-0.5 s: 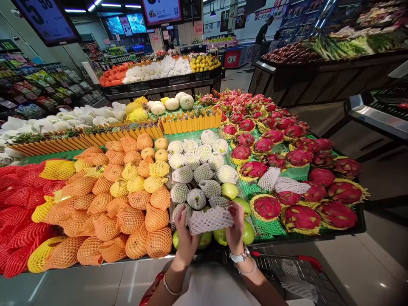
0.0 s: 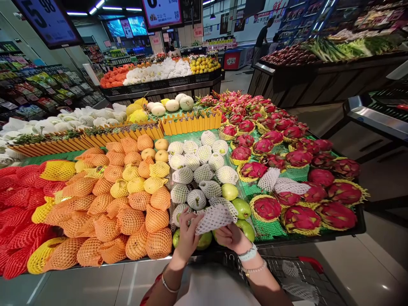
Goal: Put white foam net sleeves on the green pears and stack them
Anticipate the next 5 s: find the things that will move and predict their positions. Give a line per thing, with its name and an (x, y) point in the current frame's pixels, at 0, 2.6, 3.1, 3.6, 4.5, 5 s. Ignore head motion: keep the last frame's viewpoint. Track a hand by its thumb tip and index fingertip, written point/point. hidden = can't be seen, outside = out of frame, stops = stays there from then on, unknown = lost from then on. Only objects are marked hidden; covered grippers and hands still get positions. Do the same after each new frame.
white foam net sleeve: (215, 218) (206, 221) (215, 223) (220, 219) (213, 221) (211, 217)
green pear: (241, 208) (241, 208) (239, 206) (257, 206) (228, 219) (219, 218)
left hand: (194, 228)/(204, 216) (207, 230)/(202, 209) (214, 233)/(219, 215) (215, 230)/(224, 221) (220, 234)/(227, 213) (219, 227)/(220, 208)
right hand: (218, 216)/(226, 233) (240, 216)/(239, 195) (238, 212)/(241, 197) (255, 209)/(263, 197) (232, 218)/(227, 204) (212, 230)/(223, 202)

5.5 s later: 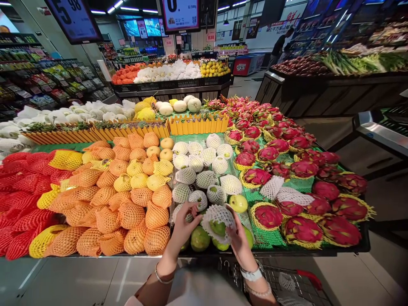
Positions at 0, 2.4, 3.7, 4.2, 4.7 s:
white foam net sleeve: (217, 223) (215, 221) (199, 218) (208, 225) (204, 213)
green pear: (217, 225) (217, 223) (199, 218) (208, 225) (204, 214)
left hand: (201, 214)/(203, 208) (213, 235)/(208, 207) (183, 211)/(190, 203) (197, 212)/(203, 207) (175, 209)/(191, 202)

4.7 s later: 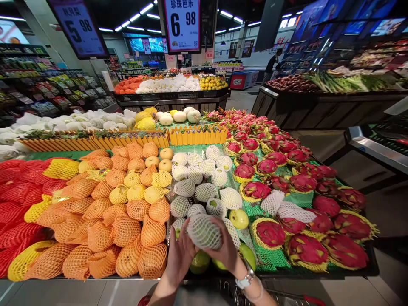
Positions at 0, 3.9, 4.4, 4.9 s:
white foam net sleeve: (205, 231) (202, 149) stops
green pear: (205, 231) (202, 149) stops
white foam net sleeve: (272, 202) (222, 254) (223, 255) (227, 256)
left hand: (173, 225)/(191, 216) (213, 248)/(213, 223) (215, 267)/(214, 226) (204, 235)/(203, 236)
right hand: (203, 245)/(209, 219) (223, 256)/(230, 259) (225, 255)/(219, 240) (236, 260)/(228, 243)

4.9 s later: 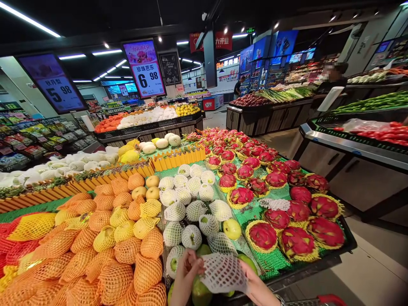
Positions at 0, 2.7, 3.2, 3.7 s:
white foam net sleeve: (222, 272) (242, 267) (214, 250) (211, 240)
green pear: (204, 251) (208, 257) (203, 235) (207, 242)
left hand: (200, 257)/(200, 261) (212, 274)/(208, 246) (201, 233)/(202, 227) (212, 250)/(207, 236)
right hand: (233, 275)/(225, 260) (237, 246)/(225, 251) (207, 251)/(202, 234) (208, 251)/(200, 240)

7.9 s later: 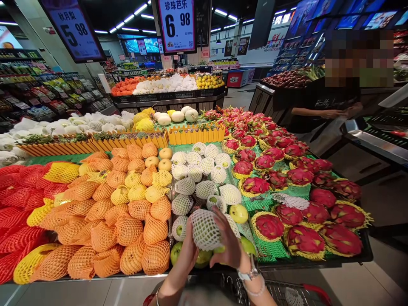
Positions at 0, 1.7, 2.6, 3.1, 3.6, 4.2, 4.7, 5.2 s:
white foam net sleeve: (205, 229) (203, 233) (206, 225) (185, 156) (198, 145) (186, 147) stops
green pear: (205, 229) (203, 233) (206, 225) (185, 156) (198, 145) (186, 147) stops
white foam net sleeve: (291, 201) (291, 201) (291, 201) (291, 201) (291, 201) (280, 197) (209, 228) (209, 226)
right hand: (205, 258)/(214, 217) (207, 232)/(204, 230) (218, 215)/(213, 213) (250, 220)/(244, 215) (322, 282)/(312, 276) (280, 201)/(281, 194) (217, 219)/(215, 211) (220, 227)/(217, 211)

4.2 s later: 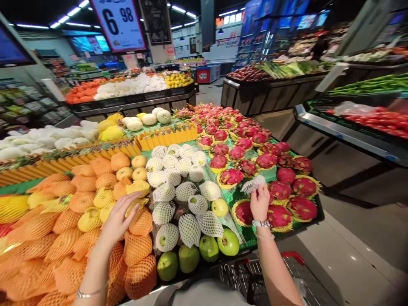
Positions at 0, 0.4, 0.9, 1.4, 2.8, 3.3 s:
white foam net sleeve: (253, 184) (191, 234) (192, 231) (187, 230) (206, 236) (203, 235)
yellow-green pear: (219, 207) (219, 207) (219, 207) (218, 209) (226, 215) hidden
left hand: (140, 207)/(143, 197) (172, 224)/(176, 224) (174, 234)/(174, 231) (176, 235)/(176, 224) (204, 244)/(205, 233) (208, 241)/(208, 220)
right hand: (253, 189)/(254, 181) (199, 222)/(197, 214) (204, 228)/(199, 213) (221, 213)/(211, 208) (232, 215)/(228, 205) unknown

